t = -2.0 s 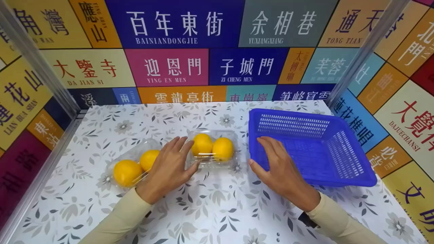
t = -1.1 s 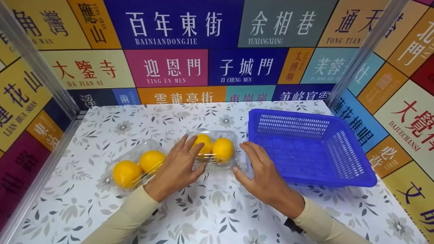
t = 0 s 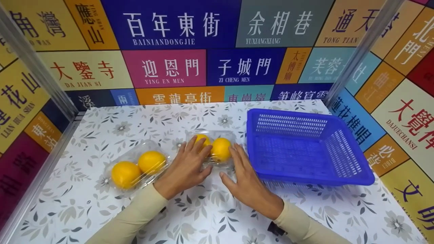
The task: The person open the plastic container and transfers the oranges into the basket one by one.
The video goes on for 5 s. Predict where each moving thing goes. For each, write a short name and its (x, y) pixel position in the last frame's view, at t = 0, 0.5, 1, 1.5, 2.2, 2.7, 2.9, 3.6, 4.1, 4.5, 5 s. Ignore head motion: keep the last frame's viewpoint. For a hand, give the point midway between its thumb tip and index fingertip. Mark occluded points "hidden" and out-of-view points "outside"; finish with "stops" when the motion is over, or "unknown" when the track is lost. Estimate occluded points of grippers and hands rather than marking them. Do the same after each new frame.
left hand: (216, 153) (217, 153) (221, 153) (227, 151) (230, 151) (232, 152) stops
right hand: (230, 156) (231, 155) (236, 152) (238, 150) (239, 151) (239, 152) (238, 151) (239, 152) (238, 155) stops

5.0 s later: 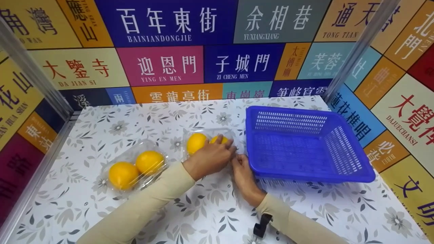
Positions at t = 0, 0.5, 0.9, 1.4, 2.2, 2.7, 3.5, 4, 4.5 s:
left hand: (234, 149) (236, 151) (236, 149) (232, 149) (215, 154) (210, 156) (205, 157) stops
right hand: (236, 155) (237, 158) (237, 158) (238, 161) (237, 160) (237, 160) (237, 159) (233, 161) (217, 164)

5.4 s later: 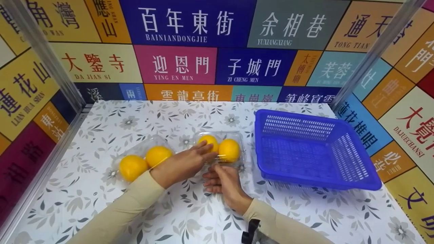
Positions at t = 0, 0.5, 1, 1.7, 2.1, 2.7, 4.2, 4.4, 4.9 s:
left hand: (213, 155) (213, 155) (212, 155) (211, 155) (210, 154) (212, 151) (205, 116) (204, 119) (205, 124)

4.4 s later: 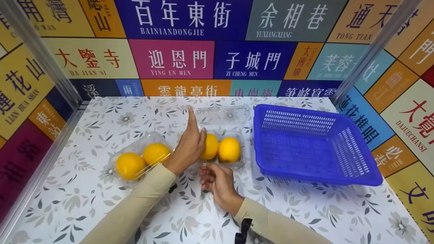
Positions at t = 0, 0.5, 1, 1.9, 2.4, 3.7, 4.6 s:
left hand: (202, 115) (203, 120) (198, 120) (198, 132) (197, 137) (198, 145) (198, 144)

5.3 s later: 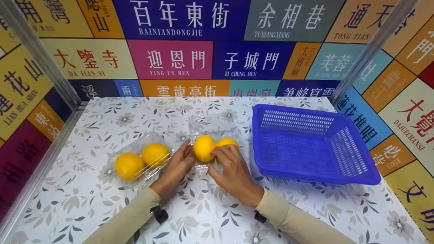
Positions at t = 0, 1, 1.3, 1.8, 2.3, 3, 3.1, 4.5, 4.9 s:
orange: (205, 148) (205, 148) (205, 148) (205, 148) (204, 148) (204, 147) (204, 145) (214, 142) (220, 139)
right hand: (215, 157) (212, 148) (211, 146) (206, 145) (205, 145) (206, 144) (207, 142) (216, 140) (222, 137)

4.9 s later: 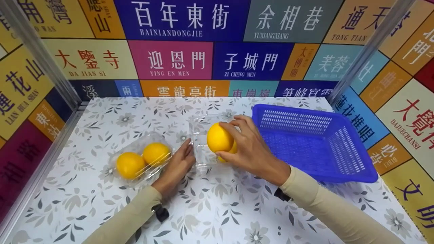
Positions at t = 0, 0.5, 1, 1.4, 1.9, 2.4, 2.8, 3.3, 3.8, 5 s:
orange: (220, 138) (231, 134) (244, 132) (247, 131) (255, 129) (262, 126) (268, 124) (270, 126) (270, 129) (269, 132)
right hand: (223, 136) (233, 132) (246, 130) (249, 129) (256, 126) (264, 123) (270, 120) (271, 121) (270, 126) (269, 129)

